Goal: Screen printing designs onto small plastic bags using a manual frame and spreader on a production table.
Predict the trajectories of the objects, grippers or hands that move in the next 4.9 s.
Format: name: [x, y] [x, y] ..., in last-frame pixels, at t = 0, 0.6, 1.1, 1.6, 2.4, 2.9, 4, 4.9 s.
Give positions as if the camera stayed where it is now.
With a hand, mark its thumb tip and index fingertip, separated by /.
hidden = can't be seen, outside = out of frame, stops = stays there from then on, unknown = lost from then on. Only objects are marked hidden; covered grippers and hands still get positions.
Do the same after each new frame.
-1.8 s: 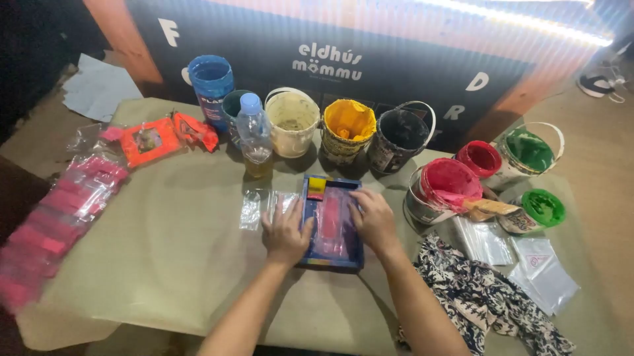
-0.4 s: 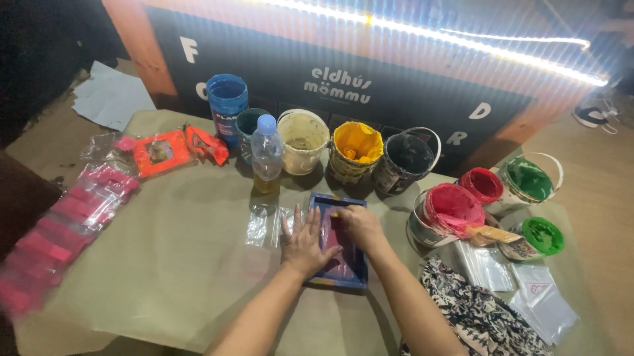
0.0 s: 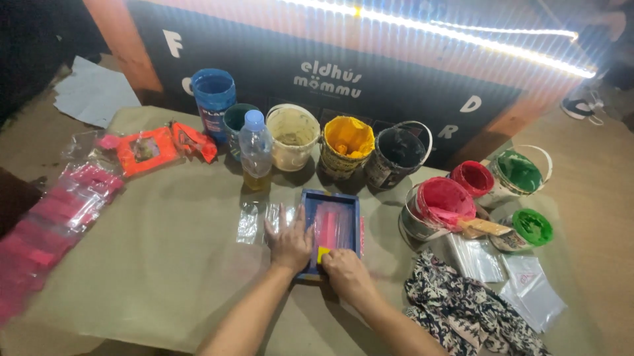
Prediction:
small yellow squeegee: [324, 255] [329, 225] [334, 212] [333, 217] [326, 220] [322, 212] [328, 247] [329, 250]
left hand: [311, 228]/[302, 206] [311, 231]/[306, 213] [310, 231]/[305, 215] [310, 231]/[305, 215] [306, 230]/[305, 214] [305, 230]/[305, 215] [302, 234]/[305, 215] [302, 236]/[305, 214]
right hand: [334, 264]/[329, 268] [338, 228]/[333, 228] [341, 213]/[338, 215] [332, 229]/[333, 226] [334, 227]/[327, 219] [326, 215]/[320, 211] [331, 265]/[328, 254] [333, 263]/[332, 260]

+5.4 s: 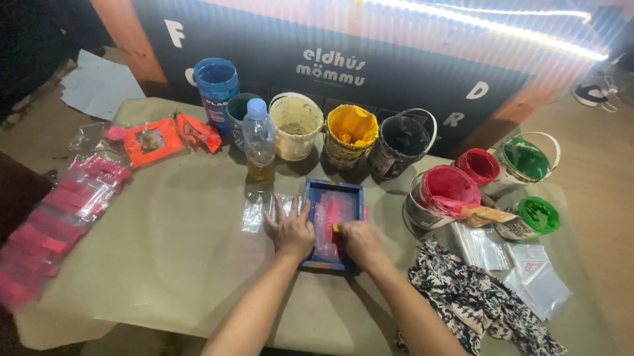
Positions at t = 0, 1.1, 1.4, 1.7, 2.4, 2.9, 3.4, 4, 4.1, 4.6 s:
blue screen printing frame: [333, 225] [333, 225] [333, 225] [333, 225] [332, 227] [331, 224] [332, 223] [333, 223] [334, 222] [375, 216]
small yellow squeegee: [337, 228] [337, 196] [333, 227] [331, 248] [308, 257] stops
left hand: [306, 224]/[309, 204] [305, 224]/[309, 204] [306, 225]/[309, 204] [306, 223]/[308, 202] [292, 225]/[292, 206] [296, 223]/[295, 204] [295, 223]/[294, 205] [295, 223]/[294, 205] [296, 223]/[293, 206] [289, 225]/[291, 206]
right hand: [345, 233]/[342, 238] [342, 198]/[338, 197] [341, 232]/[333, 231] [340, 252]/[333, 251] [359, 251]/[371, 229] [357, 256]/[364, 238] [359, 256]/[365, 239] [359, 257]/[366, 240] [360, 257]/[366, 239] [402, 252]/[404, 237]

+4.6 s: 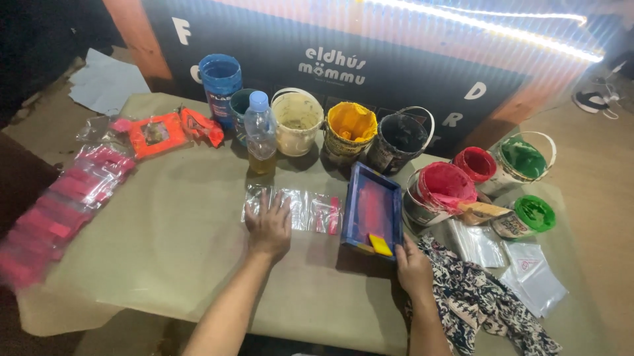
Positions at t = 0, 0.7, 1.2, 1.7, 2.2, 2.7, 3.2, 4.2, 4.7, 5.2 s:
blue screen printing frame: [373, 211] [309, 209] [298, 212] stops
left hand: [289, 216]/[291, 199] [287, 228]/[278, 220] [268, 228]/[267, 222] [273, 226]/[273, 224] [272, 230]/[271, 222] [271, 229]/[269, 224] stops
right hand: [400, 246]/[402, 232] [331, 243]/[339, 226] [312, 260]/[328, 231] [320, 257]/[335, 230] [322, 256]/[333, 234] [320, 255]/[333, 232] [320, 256]/[331, 234] stops

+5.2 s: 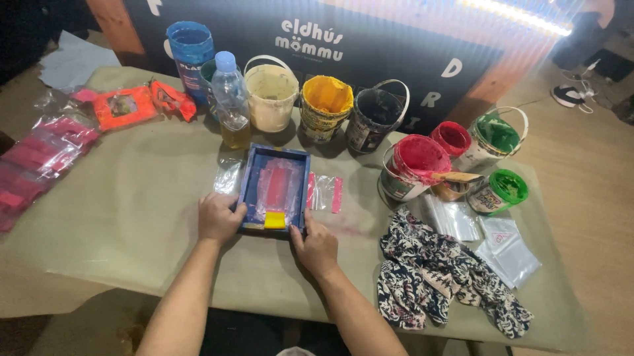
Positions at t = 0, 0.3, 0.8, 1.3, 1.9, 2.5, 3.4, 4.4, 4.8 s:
small yellow squeegee: [275, 220] [275, 220] [275, 220] [277, 220] [279, 203] [285, 164] [281, 206] [280, 207] [288, 177]
left hand: [247, 204]/[241, 202] [246, 205]/[240, 203] [238, 191]/[230, 189] [270, 177]/[255, 157] [261, 176]/[252, 162] [260, 178]/[252, 163] [258, 177]/[253, 160] [255, 179]/[253, 162] [252, 180]/[253, 162]
right hand: [290, 229]/[305, 209] [290, 229]/[304, 212] [301, 221]/[312, 204] [274, 235]/[276, 229] [276, 203]/[275, 202] [285, 164]/[280, 159] [279, 214]/[281, 216] [283, 212]/[285, 207] [294, 176]/[291, 180]

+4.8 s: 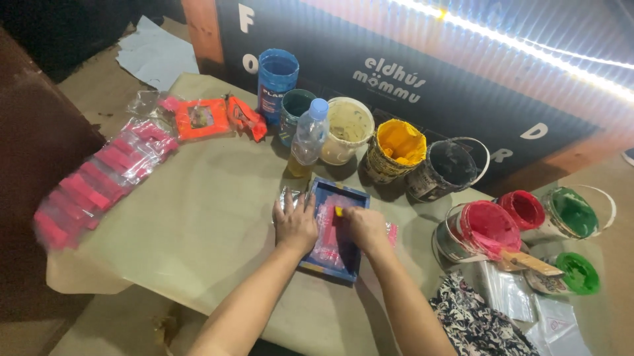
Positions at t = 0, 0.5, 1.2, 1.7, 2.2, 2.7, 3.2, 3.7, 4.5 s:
small yellow squeegee: [340, 212] [337, 241] [327, 254] [338, 222] [338, 209] [327, 250] [324, 235] [346, 239] [323, 254]
right hand: [349, 217]/[345, 219] [344, 246]/[344, 246] [344, 265]/[337, 268] [342, 231]/[342, 231] [345, 215]/[347, 216] [335, 257]/[333, 256] [326, 246]/[325, 242] [344, 246]/[351, 248] [330, 257]/[326, 252]

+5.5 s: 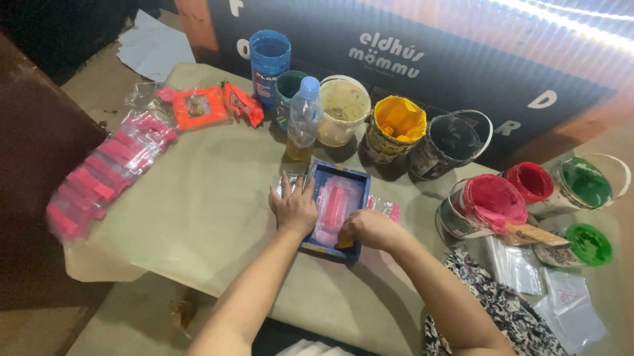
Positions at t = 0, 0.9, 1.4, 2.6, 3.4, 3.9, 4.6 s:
small yellow squeegee: [345, 239] [334, 230] [334, 199] [341, 180] [328, 177] [332, 213] [327, 224]
right hand: [347, 239]/[345, 244] [336, 241]/[336, 241] [343, 208]/[341, 205] [347, 185]/[346, 184] [329, 185]/[328, 180] [336, 217]/[335, 212] [339, 229]/[338, 233]

